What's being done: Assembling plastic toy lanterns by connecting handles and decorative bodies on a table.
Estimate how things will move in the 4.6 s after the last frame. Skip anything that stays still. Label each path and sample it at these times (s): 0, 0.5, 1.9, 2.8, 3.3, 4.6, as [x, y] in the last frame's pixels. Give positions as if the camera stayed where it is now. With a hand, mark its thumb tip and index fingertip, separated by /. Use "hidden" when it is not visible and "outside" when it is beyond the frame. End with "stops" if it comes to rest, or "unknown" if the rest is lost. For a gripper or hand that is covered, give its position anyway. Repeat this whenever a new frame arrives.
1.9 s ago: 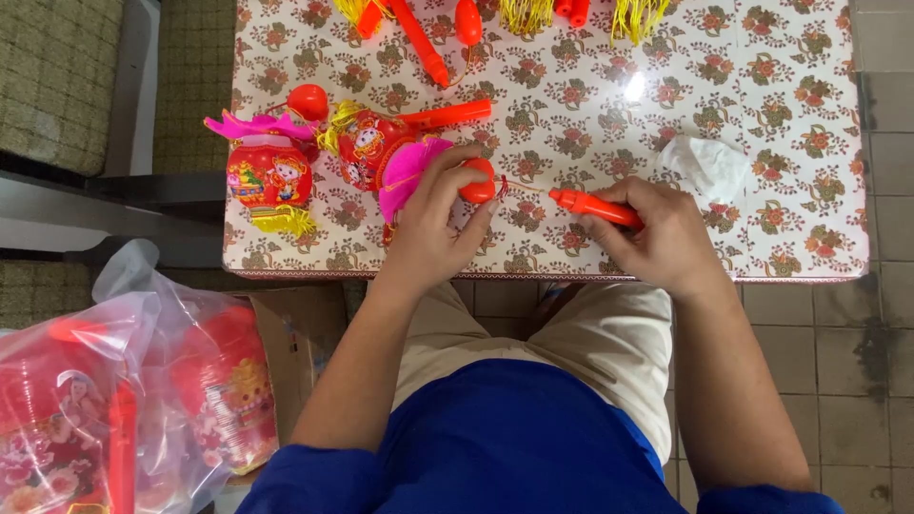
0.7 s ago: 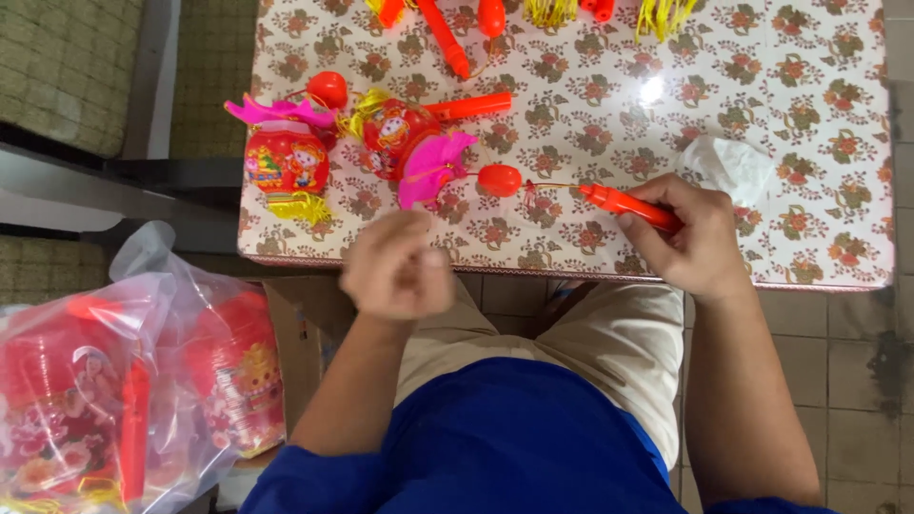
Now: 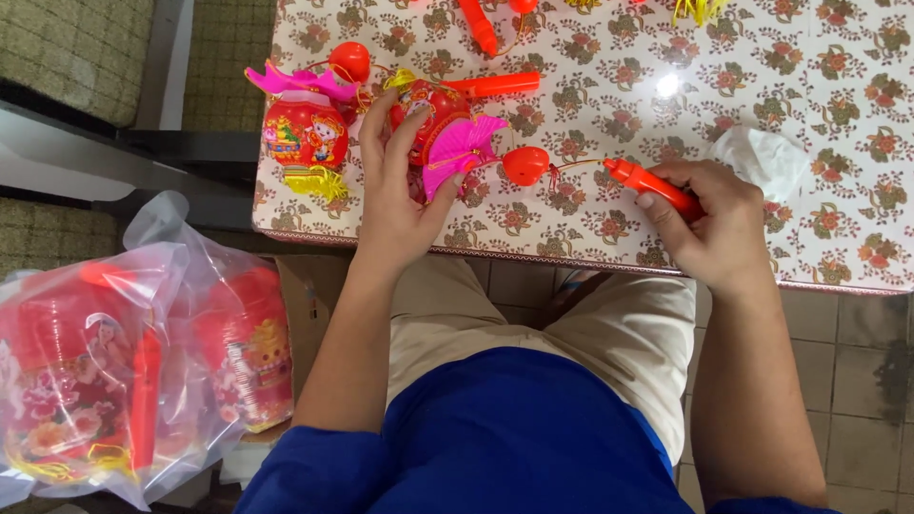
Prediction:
red toy lantern with pink top: [440, 131] [445, 132] [459, 133] [473, 149] [478, 165] [460, 161]
red heart-shaped lantern ornament: [524, 166] [524, 166] [534, 192] [558, 189] [566, 189] [552, 193]
orange-red handle tube: [661, 191] [661, 193] [690, 216] stops
left hand: [455, 167]/[428, 112] [459, 167]/[422, 102] [463, 182]/[425, 138] [481, 210]/[439, 104] [499, 216]/[456, 119] [541, 202]/[548, 203]
right hand: [646, 194]/[654, 176] [648, 195]/[654, 178] [534, 195]/[537, 187] [544, 213]/[568, 191] [539, 230]/[588, 164] [572, 186]/[575, 168]

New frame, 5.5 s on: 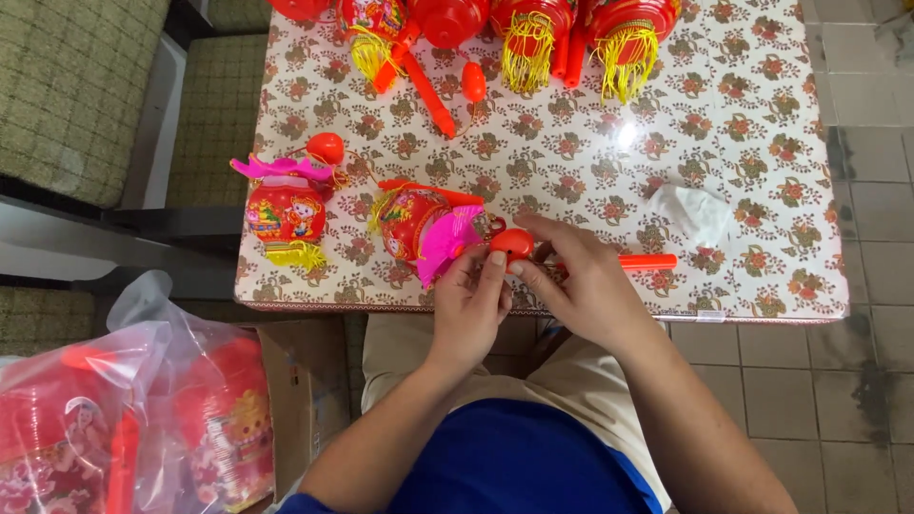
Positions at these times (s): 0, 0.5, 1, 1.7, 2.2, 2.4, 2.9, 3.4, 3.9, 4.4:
red toy lantern with pink top: [426, 230] [426, 230] [426, 230] [404, 222] [398, 225] [401, 224] [394, 219] stops
red heart-shaped lantern ornament: [511, 246] [510, 251] [507, 253] [482, 228] [464, 242] [465, 227] [451, 232] [452, 233] [450, 237] [447, 249]
orange-red handle tube: [637, 261] [637, 261] [637, 261] [596, 249] [586, 250] [584, 253] [580, 250] [579, 248] [575, 256] [575, 258]
small orange-red handle cap: hidden hidden hidden [553, 244] [543, 241] [541, 242] [526, 240] [529, 246] [525, 254] [526, 256]
left hand: [498, 256]/[509, 257] [499, 256]/[508, 261] [505, 258]/[516, 270] [481, 238]/[495, 256] [537, 252]/[534, 236] [544, 250]/[539, 230] [527, 252]/[531, 231] [534, 250]/[537, 236] [530, 254]/[532, 242] [534, 262]/[541, 244]
right hand: [512, 261]/[514, 219] [511, 278]/[512, 230] [511, 279]/[506, 228] [576, 258]/[580, 242] [565, 257]/[564, 240] [560, 261]/[561, 245] [570, 260]/[573, 241] [575, 251]/[580, 236] [569, 262]/[570, 247] [570, 265]/[570, 249]

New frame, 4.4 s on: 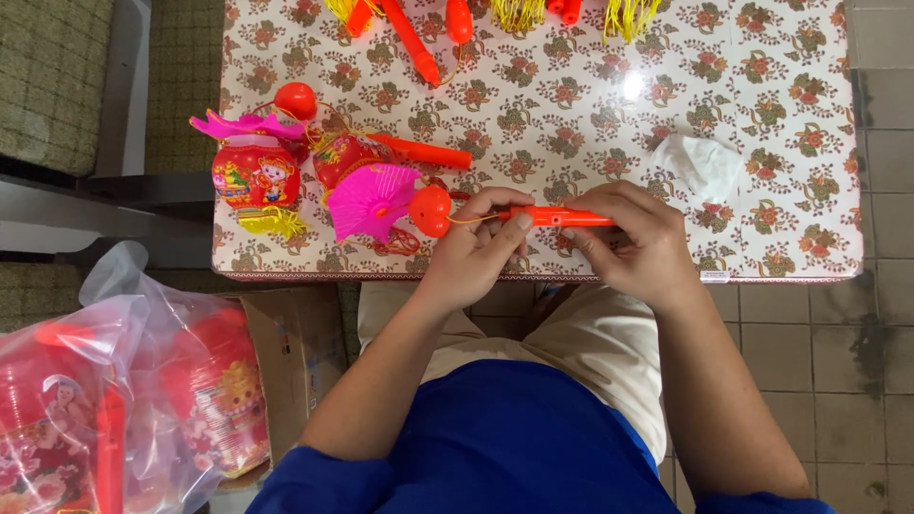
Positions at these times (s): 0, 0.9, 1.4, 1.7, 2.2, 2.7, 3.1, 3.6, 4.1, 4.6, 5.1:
red heart-shaped lantern ornament: [430, 210] [429, 214] [417, 227] stops
orange-red handle tube: [570, 217] [570, 222] [559, 220] [558, 216] [551, 213] [545, 210] [551, 212] [560, 213] [561, 208] stops
small orange-red handle cap: [516, 216] [515, 215] [506, 214] [504, 211] [498, 207] [489, 204] stops
left hand: [525, 223]/[533, 202] [522, 219]/[529, 204] [515, 215]/[521, 199] [511, 214]/[518, 202] [517, 210]/[525, 193] [502, 202]/[515, 195] [507, 203]/[519, 193] [511, 205]/[519, 194] [510, 206]/[517, 191] [507, 202]/[516, 185] [502, 199]/[512, 185]
right hand: [563, 225]/[563, 207] [551, 232]/[545, 213] [550, 221]/[540, 209] [548, 220]/[542, 207] [561, 208]/[529, 210] [531, 217]/[522, 192] [554, 214]/[547, 201] [565, 210]/[554, 197] [571, 199]/[561, 199] [564, 201]/[562, 196] [561, 208]/[563, 194]

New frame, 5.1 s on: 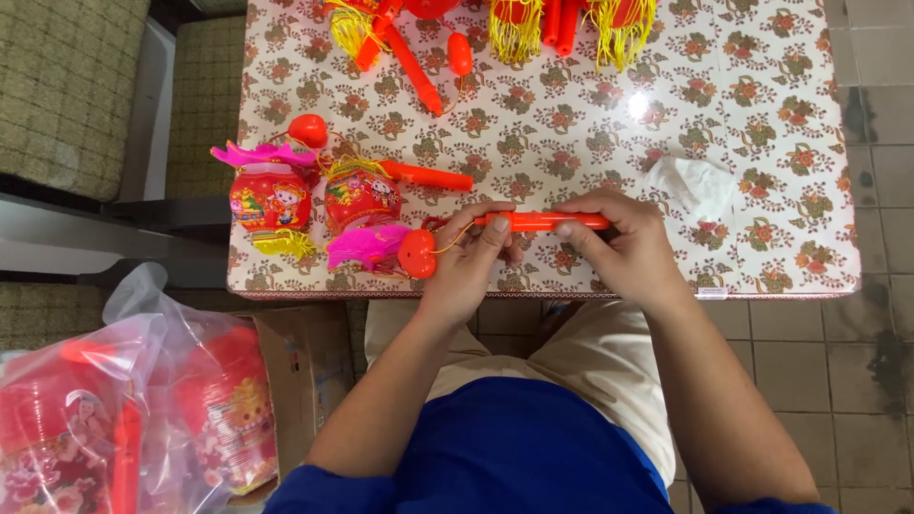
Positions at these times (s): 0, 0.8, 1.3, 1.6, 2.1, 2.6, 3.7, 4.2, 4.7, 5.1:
orange-red handle tube: [556, 221] [566, 219] [591, 196] [599, 192] [587, 210] [617, 189] [597, 201] [594, 198] [585, 198] [585, 198]
small orange-red handle cap: [491, 220] [484, 219] [491, 213] [489, 195] [484, 196] [471, 197] [455, 202] stops
blue and white battery: hidden [508, 220] [531, 192] [539, 187] [516, 229] [512, 218] [496, 231] [498, 235] [506, 238] [521, 244]
blue and white battery: hidden hidden hidden hidden hidden hidden [524, 233] [531, 233] [553, 230] [568, 230]
left hand: [502, 220]/[511, 206] [495, 212]/[507, 204] [510, 215]/[485, 185] [507, 199]/[521, 246] [539, 248]/[542, 206] [526, 229]/[533, 221] [519, 242]/[523, 221] [525, 242]/[525, 221] [517, 251]/[523, 193] [534, 252]/[530, 234]
right hand: [558, 227]/[560, 214] [557, 227]/[571, 212] [583, 206]/[601, 190] [588, 203]/[610, 185] [582, 221]/[604, 183] [625, 191]/[678, 136] [591, 210]/[609, 207] [599, 215]/[585, 201] [552, 233]/[550, 216] [549, 237]/[555, 214]

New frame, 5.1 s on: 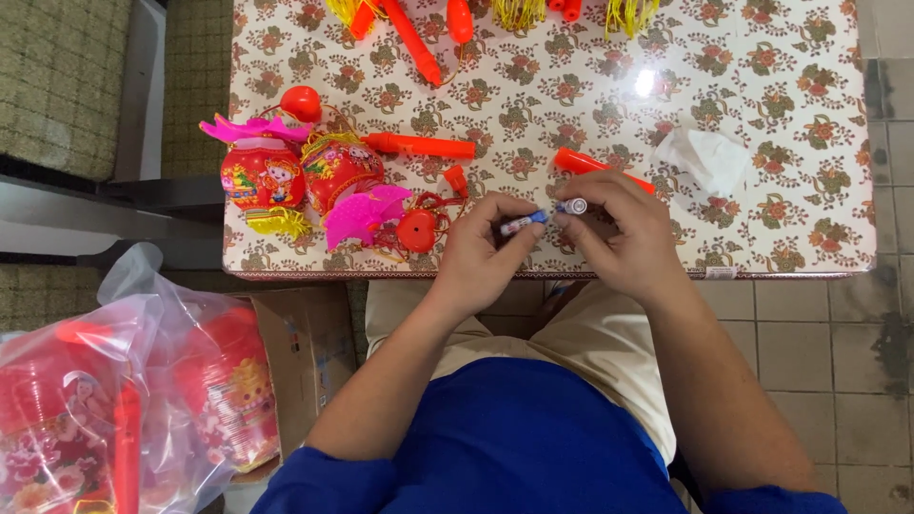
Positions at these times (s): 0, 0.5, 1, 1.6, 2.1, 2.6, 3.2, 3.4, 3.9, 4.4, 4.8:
small orange-red handle cap: [456, 178] [456, 178] [456, 178] [456, 178] [456, 178] [456, 178] [456, 178] [456, 178] [456, 178] [456, 178] [476, 190]
blue and white battery: [523, 223] [531, 217] [541, 218] [542, 160] [514, 77] stops
blue and white battery: [573, 207] [556, 211] [557, 217] [558, 162] [529, 79] [533, 84] stops
left hand: [537, 231]/[533, 212] [542, 224]/[542, 203] [545, 227]/[550, 212] [517, 221]/[511, 182] [511, 225]/[518, 205] [510, 223]/[518, 204] [511, 223]/[519, 205] [511, 225]/[519, 206] [510, 224]/[518, 208] [498, 216]/[498, 201] [481, 194]/[450, 171]
right hand: [552, 215]/[558, 191] [549, 225]/[546, 198] [547, 235]/[550, 190] [541, 162]/[539, 149] [503, 89]/[508, 63] [511, 85]/[510, 64] [513, 94]/[510, 63] [515, 98]/[517, 48] [515, 103]/[527, 47] [570, 176]/[592, 126] [587, 186]/[592, 164]

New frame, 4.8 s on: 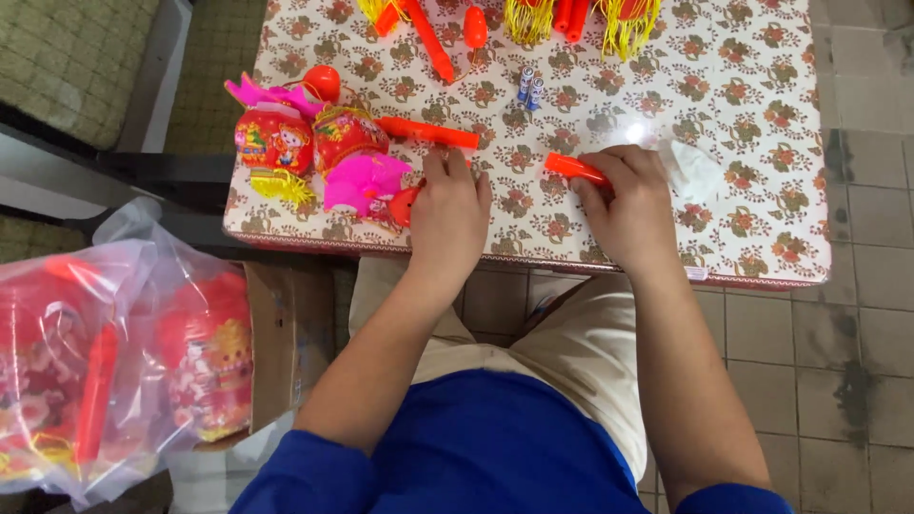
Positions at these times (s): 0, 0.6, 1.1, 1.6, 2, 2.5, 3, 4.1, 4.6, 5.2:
red heart-shaped lantern ornament: [403, 207] [417, 200] [426, 191] stops
orange-red handle tube: [588, 171] [568, 205] [558, 194] [553, 187] [560, 185] stops
small orange-red handle cap: [474, 177] [504, 198] [515, 203] [510, 208] stops
left hand: [480, 178]/[453, 153] [509, 205]/[506, 191] [518, 212]/[522, 188] [519, 213]/[516, 188] [526, 217]/[525, 188] stops
right hand: [577, 179]/[583, 159] [558, 202]/[554, 184] [551, 207]/[554, 194] [550, 210]/[549, 195] [552, 215]/[558, 192] [552, 213]/[557, 195] [551, 221]/[561, 199] [556, 220]/[565, 206] [549, 231]/[561, 197] [553, 219]/[562, 198]

